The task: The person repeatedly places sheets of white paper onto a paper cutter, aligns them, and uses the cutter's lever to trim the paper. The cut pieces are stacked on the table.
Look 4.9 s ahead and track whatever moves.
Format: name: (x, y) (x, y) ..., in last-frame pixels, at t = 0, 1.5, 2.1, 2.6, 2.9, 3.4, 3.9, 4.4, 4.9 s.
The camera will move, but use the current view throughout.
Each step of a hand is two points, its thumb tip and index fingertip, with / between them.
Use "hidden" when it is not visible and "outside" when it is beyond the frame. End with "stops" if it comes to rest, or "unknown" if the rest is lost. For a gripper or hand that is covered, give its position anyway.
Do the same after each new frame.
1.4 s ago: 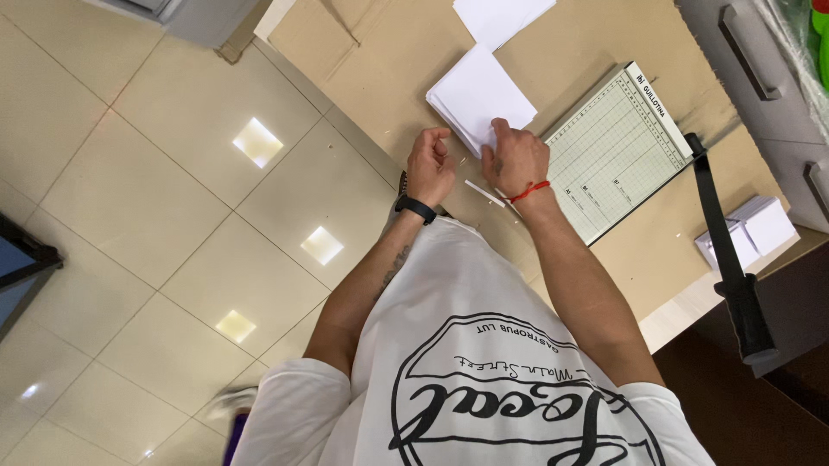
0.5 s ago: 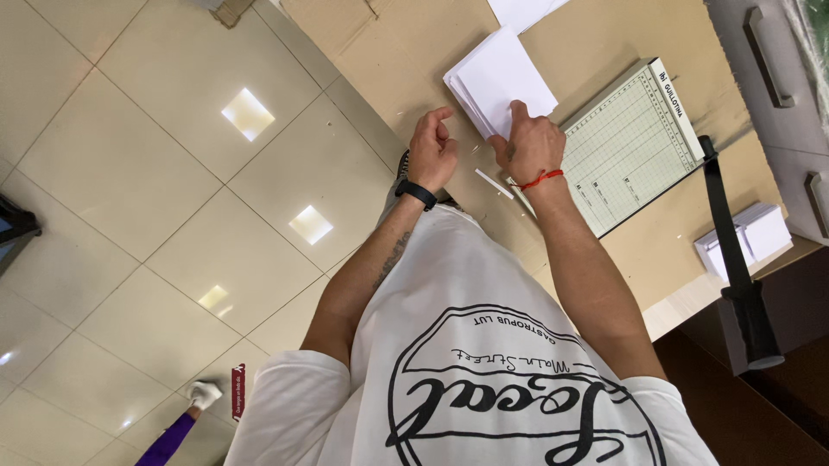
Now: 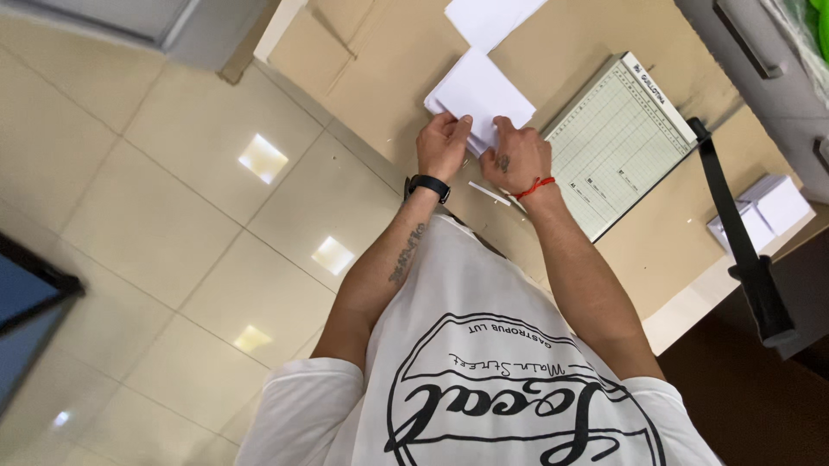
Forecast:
white paper sheet: (483, 96) (598, 201) (664, 190) stops
black paper cutter lever: (738, 239) (738, 239) (738, 239) (738, 239) (738, 239) (738, 239) (738, 239) (738, 239) outside
left hand: (467, 121)/(460, 111) (580, 180)/(577, 188) (655, 168)/(672, 157) (656, 189)/(673, 177) (658, 188)/(677, 176) (656, 192)/(680, 177) (659, 194)/(682, 179) (657, 198)/(682, 185) (650, 197)/(675, 184)
right hand: (493, 152)/(497, 125) (623, 233)/(625, 229) (671, 214)/(671, 219) (685, 212)/(678, 211) (683, 211)/(677, 210) (684, 214)/(679, 215) (681, 216)/(678, 218) (689, 223)/(679, 223) outside/(806, 305)

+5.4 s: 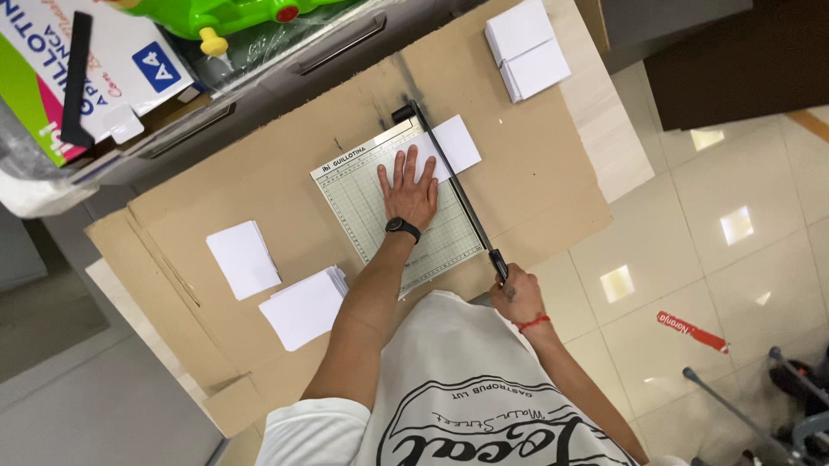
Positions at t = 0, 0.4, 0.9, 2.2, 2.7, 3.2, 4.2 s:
white paper sheet: (302, 311) (302, 311) (302, 311) (302, 311) (302, 311) (291, 312) (343, 265)
black paper cutter lever: (461, 197) (467, 204) (467, 181) stops
left hand: (436, 179)/(435, 156) (434, 183)/(433, 161) (432, 180)/(432, 156) (399, 305)/(384, 291) (324, 355)/(314, 356) (301, 361)/(282, 356) (324, 306)/(331, 309)
right hand: (493, 287)/(498, 281) (493, 296)/(504, 292) (458, 192)/(452, 177) (325, 326)/(327, 320) (330, 342)/(309, 327) (327, 339)/(297, 323) (368, 276)/(369, 271)

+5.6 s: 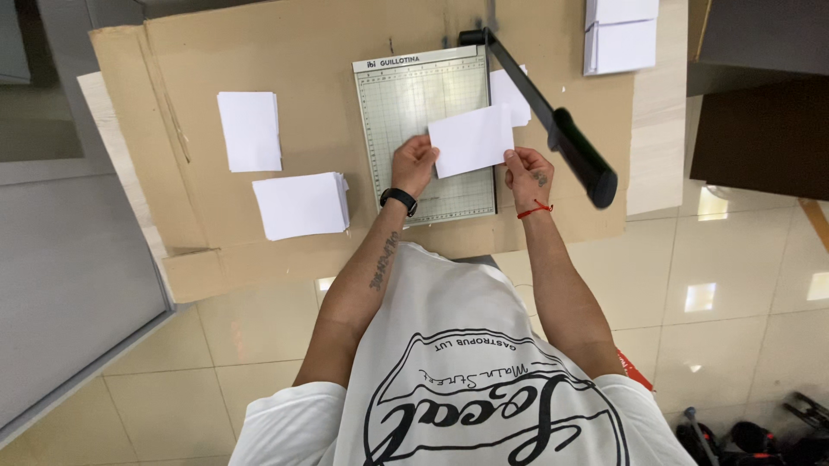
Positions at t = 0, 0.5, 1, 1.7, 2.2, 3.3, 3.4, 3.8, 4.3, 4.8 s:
white paper sheet: (470, 141) (482, 104) (484, 103) (474, 105) (483, 103) (474, 101) (470, 103) (495, 109) stops
black paper cutter lever: (545, 113) (545, 113) (545, 113) (518, 101) (488, 164) (513, 153) stops
left hand: (440, 149)/(444, 147) (464, 119)/(471, 97) (469, 121)/(471, 96) (466, 127)/(469, 101) (473, 125)/(476, 103) (467, 122)/(475, 100) (467, 124)/(476, 102) (474, 140)/(471, 100) (433, 198)/(438, 173) (357, 259)/(357, 247)
right hand: (506, 149)/(504, 149) (517, 117)/(512, 126) (515, 114)/(518, 115) (560, 196)/(527, 162) (489, 257)/(497, 256) (484, 126)/(483, 119) (477, 119)/(476, 114) (509, 119)/(510, 117) (468, 189)/(472, 190) (308, 247)/(308, 238)

